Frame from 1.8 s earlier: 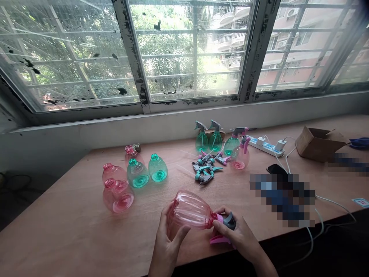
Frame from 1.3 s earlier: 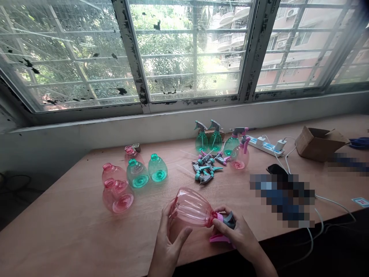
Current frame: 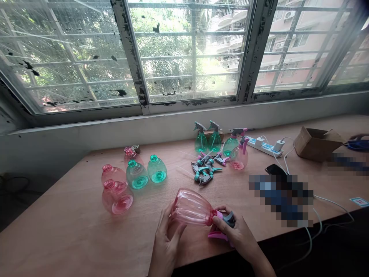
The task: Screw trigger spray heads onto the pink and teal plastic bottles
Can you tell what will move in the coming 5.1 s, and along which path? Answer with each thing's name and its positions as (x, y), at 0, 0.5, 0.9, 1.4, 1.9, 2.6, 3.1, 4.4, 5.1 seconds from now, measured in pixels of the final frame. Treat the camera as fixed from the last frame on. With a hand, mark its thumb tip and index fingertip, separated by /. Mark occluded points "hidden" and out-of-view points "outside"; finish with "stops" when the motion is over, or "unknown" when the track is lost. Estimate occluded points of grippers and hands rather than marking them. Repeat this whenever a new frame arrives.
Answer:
pink bottle with pink and grey spray head: (195, 209) (195, 210) (195, 212) (196, 208) (195, 209) (194, 211) (194, 213) (193, 253) (226, 200)
left hand: (184, 222)/(175, 201) (187, 224)/(176, 202) (190, 227)/(175, 203) (181, 220)/(176, 201) (180, 219)/(174, 203) (185, 223)/(174, 205) (184, 222)/(174, 207) (161, 260)/(172, 216) (201, 227)/(200, 214)
right hand: (213, 216)/(212, 216) (213, 217)/(212, 222) (212, 218)/(212, 223) (213, 216)/(212, 222) (212, 218)/(212, 222) (210, 221)/(211, 221) (210, 225)/(211, 222) (269, 243)/(223, 239) (223, 202)/(233, 187)

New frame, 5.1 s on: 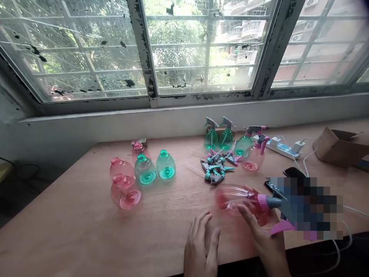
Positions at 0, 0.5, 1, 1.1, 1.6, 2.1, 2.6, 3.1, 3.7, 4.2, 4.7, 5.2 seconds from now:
pink bottle with pink and grey spray head: (245, 203) (241, 182) (246, 170) (247, 170) (244, 165) (244, 164) (244, 167) stops
pink plastic bottle: (126, 192) (126, 192) (126, 192) (126, 192) (126, 192) (162, 210) (196, 213) (193, 207) (183, 207) (179, 206) (184, 207) (184, 208)
teal and grey spray head: (216, 178) (216, 178) (216, 178) (216, 178) (216, 178) (216, 178) (216, 178) (215, 187) (218, 210) (208, 197) (215, 189) (215, 189)
pink and grey spray head: (231, 158) (231, 158) (231, 158) (231, 158) (231, 158) (231, 158) (231, 158) (231, 158) (231, 158) (231, 158) (229, 159) (218, 156)
left hand: (217, 230)/(214, 216) (222, 233)/(220, 218) (227, 238)/(220, 216) (224, 236)/(214, 212) (139, 196)/(91, 194) (170, 208)/(149, 196) (202, 220)/(184, 199) (199, 221)/(181, 202) (171, 213)/(174, 205) (166, 213)/(170, 202) (169, 217)/(171, 204) (177, 218)/(171, 205)
right hand: (242, 205)/(251, 189) (234, 184)/(242, 172) (237, 167)/(252, 158) (237, 166)/(253, 157) (233, 162)/(251, 151) (233, 163)/(251, 150) (226, 201)/(238, 179) (215, 202)/(207, 188) (213, 216)/(212, 199) (209, 206)/(204, 188) (201, 157)/(202, 151) (199, 144)/(197, 140)

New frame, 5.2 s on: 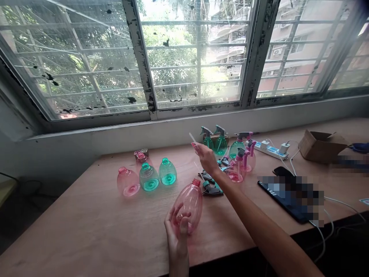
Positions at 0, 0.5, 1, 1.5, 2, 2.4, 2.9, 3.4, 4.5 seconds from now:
pink plastic bottle: (187, 208) (195, 219) (202, 219) (204, 218) (195, 212) (194, 210) (195, 212) (196, 208) (198, 205)
pink and grey spray head: (214, 160) (279, 256) (267, 258) (263, 253) (227, 212) (230, 219) (229, 220) (230, 219) (232, 217)
left hand: (182, 216)/(176, 207) (178, 217)/(183, 209) (187, 214)/(185, 204) (190, 213)/(185, 202) (184, 212)/(175, 202) (198, 216)/(177, 202) (199, 217)/(178, 205) (202, 219)/(178, 201) (196, 214)/(182, 201)
right hand: (197, 151)/(195, 147) (259, 214)/(254, 217) (248, 214)/(243, 222) (249, 211)/(243, 218) (214, 211)/(215, 207) (218, 216)/(219, 216) (216, 222)/(218, 219) (217, 220)/(218, 219) (220, 215)/(220, 215)

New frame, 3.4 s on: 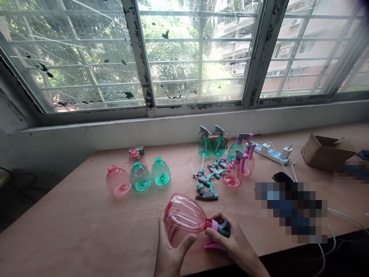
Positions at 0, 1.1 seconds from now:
left hand: (191, 228)/(168, 205) (184, 222)/(172, 205)

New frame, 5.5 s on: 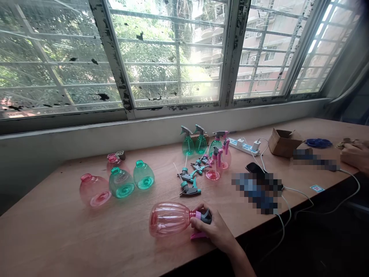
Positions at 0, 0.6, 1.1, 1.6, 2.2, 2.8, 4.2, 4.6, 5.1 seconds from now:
pink plastic bottle: (170, 219) (169, 222) (174, 215) (174, 212) (172, 215) (173, 215) (174, 212) (172, 210) (171, 215)

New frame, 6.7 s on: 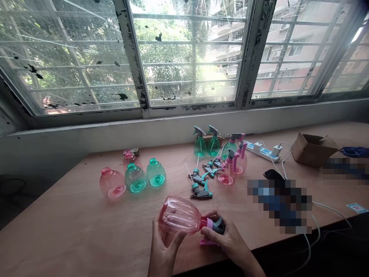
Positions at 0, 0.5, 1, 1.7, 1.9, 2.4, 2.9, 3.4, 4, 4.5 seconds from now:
right hand: (203, 228)/(205, 222) (205, 226)/(206, 220) (209, 219)/(208, 217) (206, 223)/(206, 219) (205, 224)/(206, 220) (203, 228)/(205, 223) (206, 224)/(206, 219) stops

